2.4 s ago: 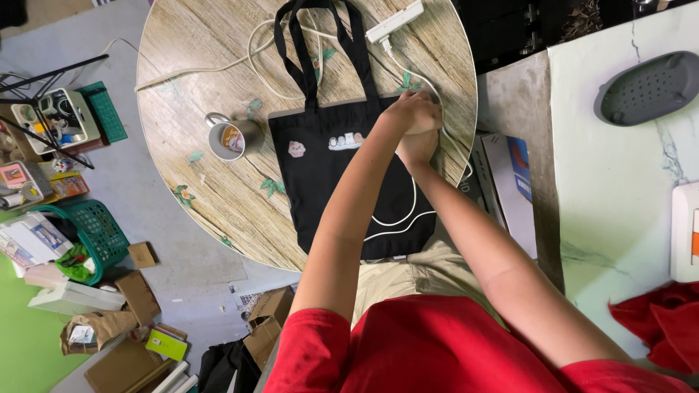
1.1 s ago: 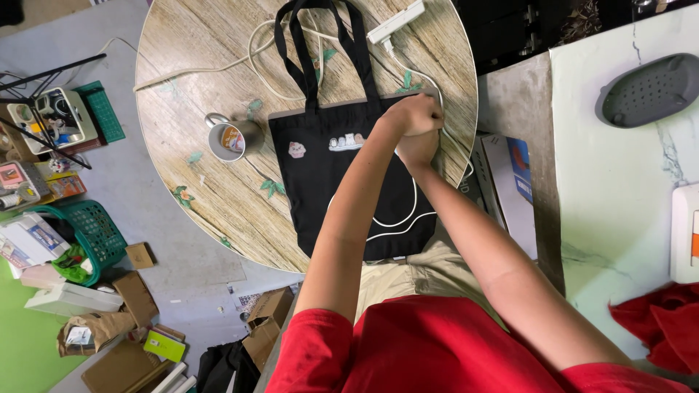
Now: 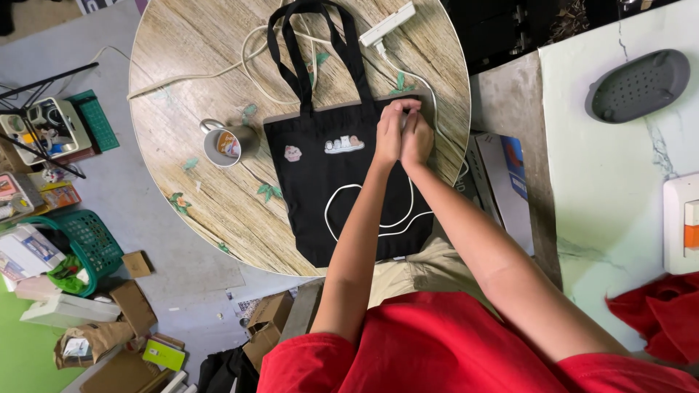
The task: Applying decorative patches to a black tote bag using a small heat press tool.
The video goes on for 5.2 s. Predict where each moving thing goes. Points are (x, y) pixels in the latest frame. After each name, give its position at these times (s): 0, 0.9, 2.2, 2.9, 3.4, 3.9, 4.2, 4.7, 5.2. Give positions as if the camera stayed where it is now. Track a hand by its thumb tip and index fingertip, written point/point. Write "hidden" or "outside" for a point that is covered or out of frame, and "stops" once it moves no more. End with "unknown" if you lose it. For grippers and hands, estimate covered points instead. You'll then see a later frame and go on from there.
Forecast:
white and blue mini heat press: (404, 121) (405, 123) (395, 129) (390, 127) (382, 135) hidden hidden hidden hidden
left hand: (399, 104)/(416, 105) (401, 105)/(413, 112) (379, 148)/(374, 138) (381, 162)/(371, 147) (371, 156)/(367, 145) (392, 107)/(390, 96) (420, 109)/(418, 104) (411, 120)/(416, 104) (411, 118)/(416, 106)
right hand: (413, 109)/(407, 114) (413, 111)/(408, 110) (409, 104)/(405, 114) (380, 102)/(393, 112) (371, 118)/(383, 125) (383, 118)/(390, 112) (392, 122)/(396, 107) stops

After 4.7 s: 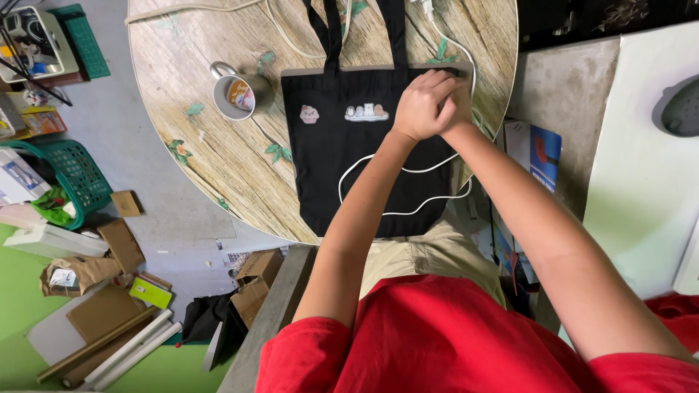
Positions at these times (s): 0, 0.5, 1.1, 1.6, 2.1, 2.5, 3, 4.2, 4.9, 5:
left hand: (452, 100)/(461, 83) (452, 97)/(460, 85) (451, 84)/(458, 73) (438, 75)/(446, 69) (435, 75)/(440, 78) (424, 75)/(434, 77) stops

